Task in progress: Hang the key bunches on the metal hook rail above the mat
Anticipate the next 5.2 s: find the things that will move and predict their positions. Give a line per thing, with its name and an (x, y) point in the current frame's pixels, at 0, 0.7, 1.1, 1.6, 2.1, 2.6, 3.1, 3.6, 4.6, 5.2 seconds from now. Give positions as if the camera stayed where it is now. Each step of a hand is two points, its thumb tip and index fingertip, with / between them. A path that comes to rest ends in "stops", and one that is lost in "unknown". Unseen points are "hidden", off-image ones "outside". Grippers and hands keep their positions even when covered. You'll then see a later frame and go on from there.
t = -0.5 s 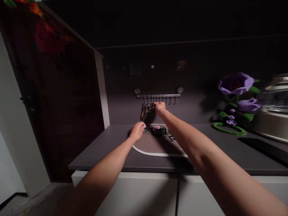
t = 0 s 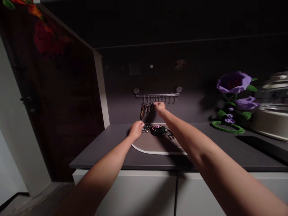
small silver key bunch: (146, 130) hidden hidden hidden (145, 128) (144, 127) (145, 128) (147, 127) (156, 105) (154, 105)
left hand: (143, 124)/(144, 127) (143, 126)/(145, 127) (147, 131)/(147, 131) (146, 130)/(146, 131) (146, 125)/(146, 126) (146, 121)/(144, 122) (146, 123)/(145, 123) (147, 123)/(146, 123) (146, 125)/(146, 127) (145, 125)/(146, 127)
right hand: (153, 103)/(152, 105) (150, 116)/(149, 116) (151, 126)/(150, 127) (150, 126)/(149, 127) (149, 127)/(148, 127) (147, 126)/(146, 125) (147, 124)/(147, 124) (149, 123)/(149, 124) (157, 100)/(157, 102) (156, 101)/(155, 103)

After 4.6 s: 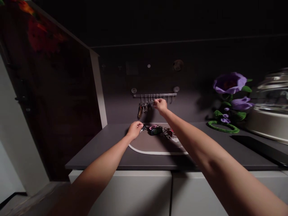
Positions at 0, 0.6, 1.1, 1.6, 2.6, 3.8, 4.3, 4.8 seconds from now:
right hand: (154, 99)/(154, 101) (154, 101)/(153, 102) (155, 103)/(153, 103) (151, 108)/(150, 109) (150, 124)/(148, 124) (148, 124)/(146, 123) (147, 122)/(146, 123) (148, 121)/(148, 123)

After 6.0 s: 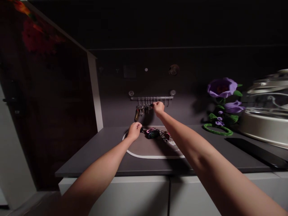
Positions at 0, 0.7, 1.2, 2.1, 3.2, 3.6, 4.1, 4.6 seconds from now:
left hand: (140, 125)/(142, 127) (139, 125)/(141, 127) (138, 125)/(140, 126) (136, 131)/(137, 129) (136, 126)/(138, 127) (138, 124)/(139, 125) (140, 122)/(139, 121) (140, 120)/(139, 120)

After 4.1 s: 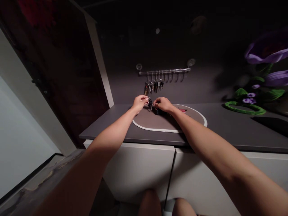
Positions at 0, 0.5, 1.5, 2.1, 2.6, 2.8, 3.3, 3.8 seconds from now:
key bunch with brown strap: (150, 104) (151, 103) (153, 103) (157, 99) (164, 95) (166, 93) (170, 87) (168, 89)
left hand: (149, 98)/(149, 98) (149, 97)/(148, 97) (152, 97)/(151, 96) (152, 101)/(153, 99) (154, 103)/(155, 104) stops
right hand: (155, 105)/(153, 106) (152, 98)/(152, 99) (152, 98)/(154, 99) (158, 91)/(160, 93) (167, 83)/(169, 87) (170, 81)/(171, 84) (170, 77)/(170, 79) (169, 81)/(169, 82)

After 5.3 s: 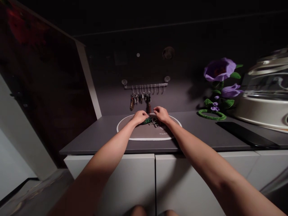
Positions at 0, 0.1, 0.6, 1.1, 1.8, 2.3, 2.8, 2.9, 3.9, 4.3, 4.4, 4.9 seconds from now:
key bunch with pink loop: hidden hidden (145, 112) (145, 109) (146, 106) (148, 107) (148, 106) (148, 106) (160, 108) (155, 98) (154, 97) (153, 97)
left hand: (148, 116)/(148, 116) (148, 116)/(147, 116) (144, 108)/(144, 112) (138, 102)/(140, 106) (137, 101)/(140, 103) (139, 104)/(143, 104) (138, 104)/(141, 105) (137, 104)/(140, 104) (147, 112)/(149, 112) stops
right hand: (154, 112)/(153, 110) (154, 112)/(152, 111) (153, 112)/(151, 111) (152, 111)/(151, 109) (153, 106)/(151, 106) (153, 106)/(150, 106) (154, 105)/(155, 106) (154, 105)/(156, 105) (160, 96)/(161, 99) (154, 88)/(156, 89) stops

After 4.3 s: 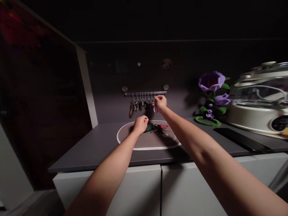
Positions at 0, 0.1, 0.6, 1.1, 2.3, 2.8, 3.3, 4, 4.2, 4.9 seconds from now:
metal key bunch with clasp: (157, 128) (157, 128) (157, 128) (157, 128) (157, 128) (157, 128) (157, 128) (151, 124) (152, 123) (152, 121)
left hand: (147, 120)/(149, 120) (147, 120)/(149, 120) (146, 119)/(148, 120) (146, 119)/(148, 120) (153, 124)/(154, 123) (155, 132)/(155, 131) (153, 127)/(154, 130) (147, 117)/(148, 118) (147, 115)/(148, 116) (146, 112)/(146, 113)
right hand: (154, 96)/(156, 97) (154, 95)/(155, 96) (153, 96)/(154, 96) (153, 99)/(153, 98) (156, 112)/(158, 107) (161, 120)/(158, 118) (159, 120)/(156, 119) (156, 120)/(154, 119) (155, 120)/(153, 120) (151, 120)/(149, 118)

